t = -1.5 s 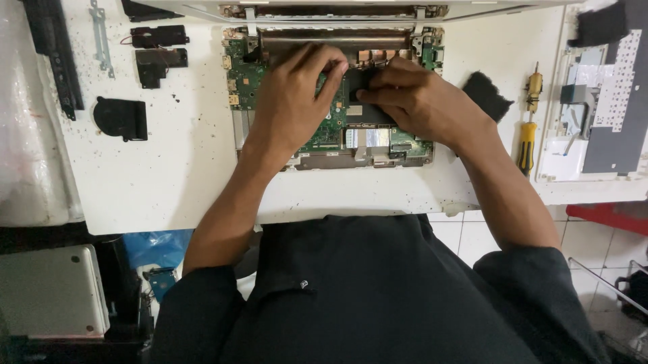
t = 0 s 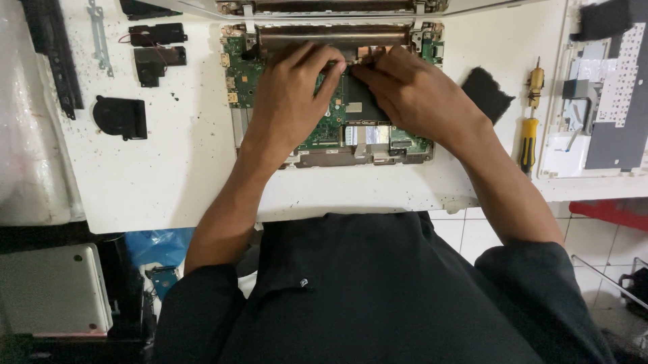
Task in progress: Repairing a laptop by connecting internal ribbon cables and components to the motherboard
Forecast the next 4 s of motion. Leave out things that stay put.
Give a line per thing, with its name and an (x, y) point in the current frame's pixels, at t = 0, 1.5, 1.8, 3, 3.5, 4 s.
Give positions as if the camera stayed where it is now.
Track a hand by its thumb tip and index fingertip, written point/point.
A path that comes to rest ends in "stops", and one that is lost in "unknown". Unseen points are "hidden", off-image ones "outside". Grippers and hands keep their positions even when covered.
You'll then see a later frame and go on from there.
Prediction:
left hand: (343, 65)/(337, 67) (345, 67)/(341, 66) (345, 68)/(342, 68) (349, 76)/(348, 72) stops
right hand: (374, 87)/(353, 63) (367, 83)/(358, 74) (368, 92)/(358, 82) (391, 110)/(384, 104) (378, 114)/(378, 112) (365, 121)/(350, 116)

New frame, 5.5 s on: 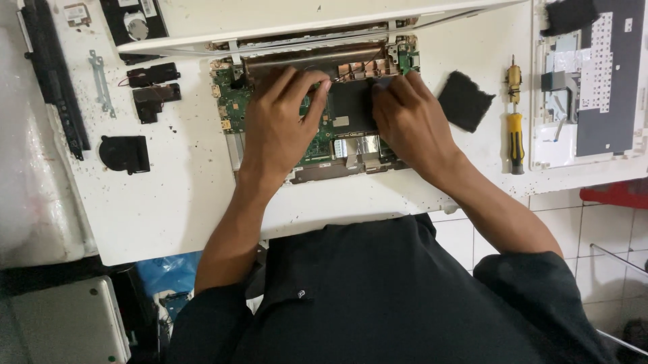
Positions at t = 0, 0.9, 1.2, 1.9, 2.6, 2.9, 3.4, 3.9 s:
left hand: (327, 85)/(326, 81) (329, 83)/(327, 79) (330, 82)/(329, 79) (327, 83)/(326, 78) (339, 81)/(337, 79) (340, 84)/(336, 81) (337, 86)/(335, 81) (342, 88)/(339, 88)
right hand: (376, 96)/(383, 108) (379, 91)/(391, 90) (361, 110)/(363, 105) (342, 122)/(340, 117) (352, 117)/(352, 113) (352, 110)/(353, 111) (389, 87)/(400, 96) (379, 116)/(390, 118)

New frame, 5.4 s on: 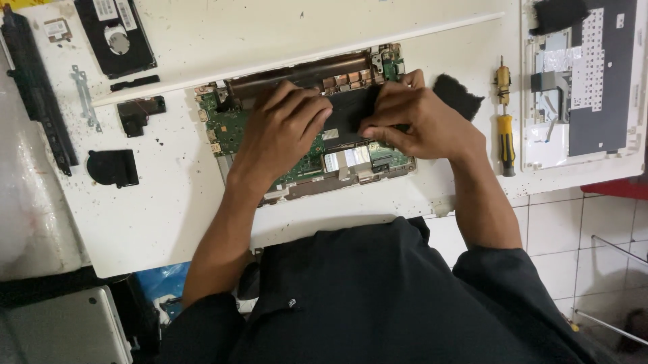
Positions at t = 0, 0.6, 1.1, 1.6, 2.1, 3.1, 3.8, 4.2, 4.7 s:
right hand: (357, 136)/(366, 137) (335, 149)/(346, 143) (328, 147)/(331, 143) (381, 89)/(400, 102) (384, 88)/(389, 89) (376, 113)/(373, 105) (365, 115)/(378, 120) (355, 129)/(359, 128) (333, 146)/(331, 144)

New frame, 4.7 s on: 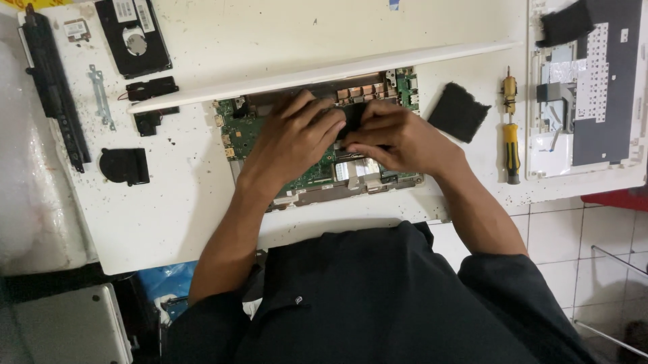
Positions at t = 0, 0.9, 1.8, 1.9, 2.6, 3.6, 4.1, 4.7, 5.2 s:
right hand: (345, 150)/(344, 148) (350, 149)/(347, 143) (355, 145)/(355, 145) (355, 146)/(357, 145) (344, 144)/(351, 142) (377, 133)/(378, 131) (387, 133)/(389, 137) (388, 127)/(392, 135) (384, 145)/(380, 147)

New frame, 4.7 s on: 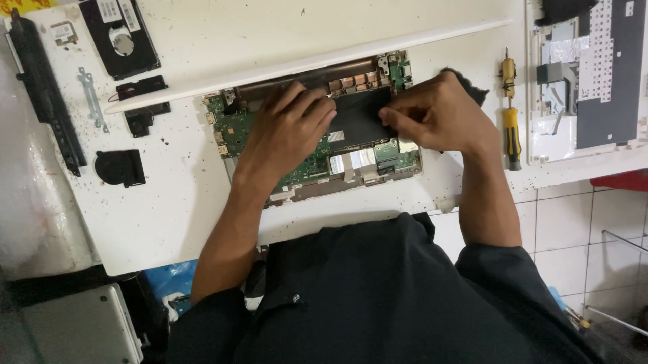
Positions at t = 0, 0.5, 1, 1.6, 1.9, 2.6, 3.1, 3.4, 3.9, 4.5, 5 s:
small black tape strip: hidden hidden (400, 130) (402, 177) (368, 207) (348, 178) (343, 175) (337, 169) (347, 165) (361, 195) (375, 197)
left hand: (334, 109)/(329, 109) (335, 112)/(331, 108) (334, 133)/(349, 124) (342, 157)/(343, 151) (364, 164)/(375, 157) (338, 122)/(352, 119) (325, 124)/(337, 118) (320, 120)/(334, 118) (332, 128)/(341, 128) (344, 159)/(353, 153) (355, 161)/(382, 145)
right hand: (380, 116)/(384, 124) (375, 134)/(372, 137) (419, 138)/(414, 131) (399, 179)/(395, 144) (373, 208)/(364, 204) (348, 177)/(343, 174) (340, 181)/(335, 172) (337, 175)/(330, 165) (346, 169)/(344, 164) (361, 201)/(362, 199) (377, 207)/(378, 203)

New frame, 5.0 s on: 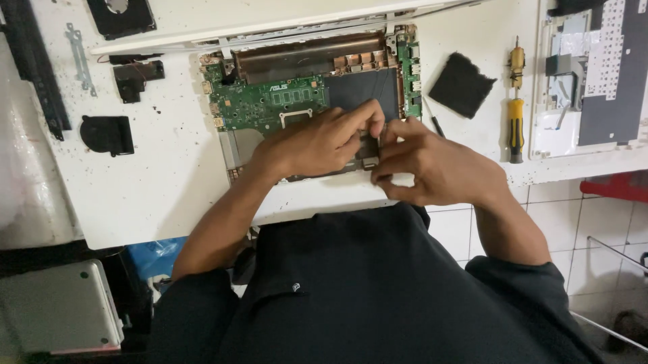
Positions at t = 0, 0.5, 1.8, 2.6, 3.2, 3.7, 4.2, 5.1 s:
white laptop screen lid: (306, 21) (306, 21) (306, 21) (306, 21) (306, 21) (303, 24) (327, 15) outside
small black tape strip: (375, 179) (369, 165) (427, 151) (432, 107) (331, 154) (302, 183) (323, 185) (478, 115)
left hand: (356, 140)/(385, 125) (354, 132)/(376, 122) (393, 138)/(388, 140) (382, 145)/(381, 139) (260, 109)/(256, 77) (279, 71)/(272, 28) outside (408, 123)/(415, 119)
right hand: (376, 189)/(377, 185) (365, 169)/(383, 171) (431, 149)/(429, 146) (432, 110)/(435, 111) (347, 174)/(334, 164) (319, 202)/(296, 192) (352, 202)/(328, 191) (466, 118)/(478, 113)

